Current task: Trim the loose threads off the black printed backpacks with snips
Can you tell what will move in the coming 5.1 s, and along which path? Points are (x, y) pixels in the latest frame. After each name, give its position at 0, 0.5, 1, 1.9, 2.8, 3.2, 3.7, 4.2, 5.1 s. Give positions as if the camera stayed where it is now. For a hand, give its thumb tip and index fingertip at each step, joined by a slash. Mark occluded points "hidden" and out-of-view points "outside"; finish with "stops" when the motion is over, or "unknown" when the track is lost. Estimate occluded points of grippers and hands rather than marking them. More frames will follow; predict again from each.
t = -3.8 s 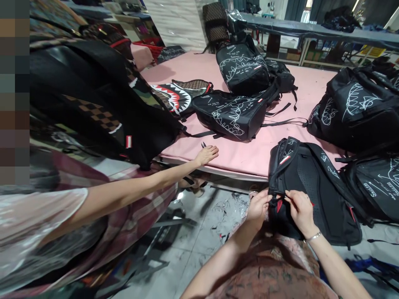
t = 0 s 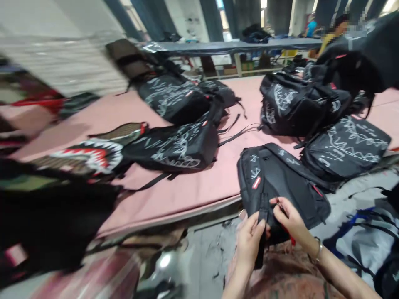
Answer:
red-handled thread snips: (279, 207) (271, 213) (275, 212) (274, 209) (271, 215) (272, 215) (271, 217) stops
left hand: (264, 220)/(266, 216) (260, 223)/(263, 215) (260, 222)/(264, 216) (259, 224)/(265, 228) (259, 226)/(268, 224) (256, 225)/(264, 222) (256, 225)/(263, 219) (259, 226)/(266, 224) (259, 227)/(266, 233)
right hand: (274, 210)/(271, 204) (271, 217)/(267, 212) (273, 215)/(270, 209) (269, 209)/(270, 204) (273, 217)/(271, 216) (274, 217)/(271, 215) (271, 219)/(268, 217) stops

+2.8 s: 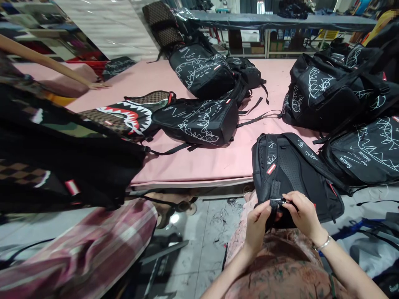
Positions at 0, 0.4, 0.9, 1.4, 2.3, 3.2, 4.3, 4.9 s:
black backpack with white scribble print: (294, 178) (294, 178) (295, 177) (295, 177) (296, 177) (294, 186) (289, 184) (288, 181)
red-handled thread snips: (284, 201) (285, 201) (283, 203) (283, 203) (283, 203) (289, 175) (268, 161) (263, 164)
left hand: (272, 207)/(280, 208) (269, 206)/(277, 205) (269, 205)/(276, 202) (273, 207)/(279, 207) (272, 208)/(277, 215) (268, 184)/(265, 176) (250, 178)/(255, 173) (251, 176)/(257, 171)
right hand: (286, 203)/(283, 201) (286, 203)/(284, 201) (284, 204)/(281, 202) (283, 205)/(279, 202) (283, 203)/(280, 202) (289, 177)/(288, 174) (268, 163)/(266, 162) (266, 165)/(263, 164)

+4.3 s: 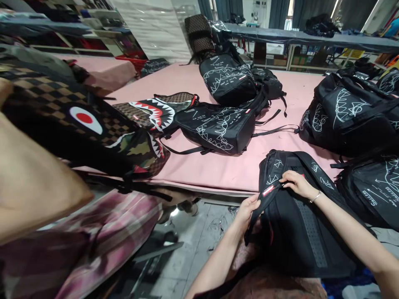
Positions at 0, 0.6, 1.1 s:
red-handled thread snips: (284, 183) (278, 185) (276, 188)

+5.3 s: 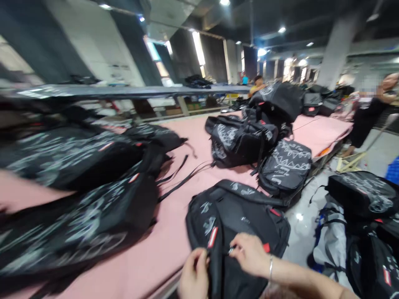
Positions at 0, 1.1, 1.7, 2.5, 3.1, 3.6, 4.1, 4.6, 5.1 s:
red-handled thread snips: (233, 248) (230, 246) (227, 245) (227, 239) (234, 232) (230, 231) (231, 230) (228, 228) (224, 218)
left hand: (207, 253)/(206, 253) (193, 260)/(198, 258) (217, 257)/(219, 249) (220, 254)/(220, 246) (215, 249)/(218, 241) (216, 248)/(218, 240) (215, 248)/(218, 240) (215, 250)/(218, 239) (212, 255)/(213, 241)
right hand: (235, 253)/(233, 249) (231, 247)/(231, 242) (232, 248)/(230, 243) (230, 240)/(229, 238) (228, 234)/(234, 234) (225, 234)/(231, 234) (227, 234)/(232, 232) (223, 230)/(227, 229) (222, 224)/(225, 220)

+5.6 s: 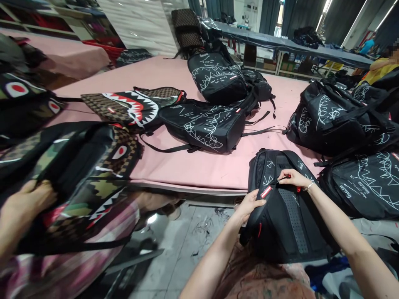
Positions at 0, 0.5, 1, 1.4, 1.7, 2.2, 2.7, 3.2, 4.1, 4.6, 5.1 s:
black backpack with white scribble print: (288, 206) (289, 205) (289, 205) (287, 206) (287, 207) (288, 210) (288, 210) (288, 208) (284, 201) (283, 193) (289, 204)
red-handled thread snips: (283, 178) (279, 177) (275, 182) (273, 186) (274, 185) (271, 173) (265, 175) (266, 175) (301, 180) (352, 224) (355, 229)
left hand: (268, 203)/(268, 193) (268, 203)/(269, 194) (269, 204)/(269, 194) (270, 204)/(269, 198) (270, 204)/(269, 196) (256, 176)/(258, 170) (255, 173)/(255, 175) (255, 173)/(255, 175) (249, 188)/(249, 186) unknown
right hand: (280, 184)/(280, 181) (278, 184)/(277, 182) (274, 189)/(272, 186) (270, 193)/(270, 190) (270, 191)/(271, 189) (267, 174)/(270, 172) (266, 177)/(267, 176) (265, 177)/(266, 175) (303, 182)/(302, 180) (347, 222)/(343, 221) (342, 232)/(341, 226)

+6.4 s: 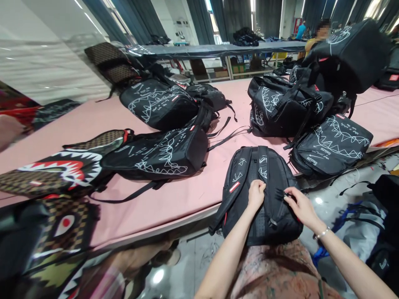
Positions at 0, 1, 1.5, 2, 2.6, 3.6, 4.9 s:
red-handled thread snips: (287, 195) (292, 190) (293, 213) (291, 203) (288, 204) (291, 216) (286, 204)
left hand: (263, 185)/(264, 188) (249, 191)/(259, 206) (280, 218)/(275, 205) (271, 207)/(272, 209) (273, 204)/(272, 208) (270, 192)/(270, 201) (270, 196)/(269, 201)
right hand: (286, 198)/(284, 194) (287, 192)/(285, 192) (284, 221)/(283, 216) (289, 206)/(286, 201) (290, 203)/(292, 204) (283, 218)/(285, 217) (291, 206)/(289, 204)

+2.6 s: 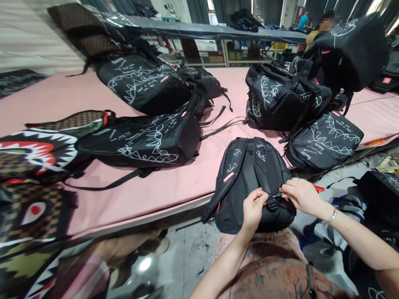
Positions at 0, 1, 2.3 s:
red-handled thread snips: (282, 194) (284, 206) (280, 195)
left hand: (268, 195)/(266, 198) (265, 182)/(264, 192) (265, 187)/(263, 191)
right hand: (284, 194)/(286, 195) (276, 208)/(278, 207) (285, 197)/(283, 195)

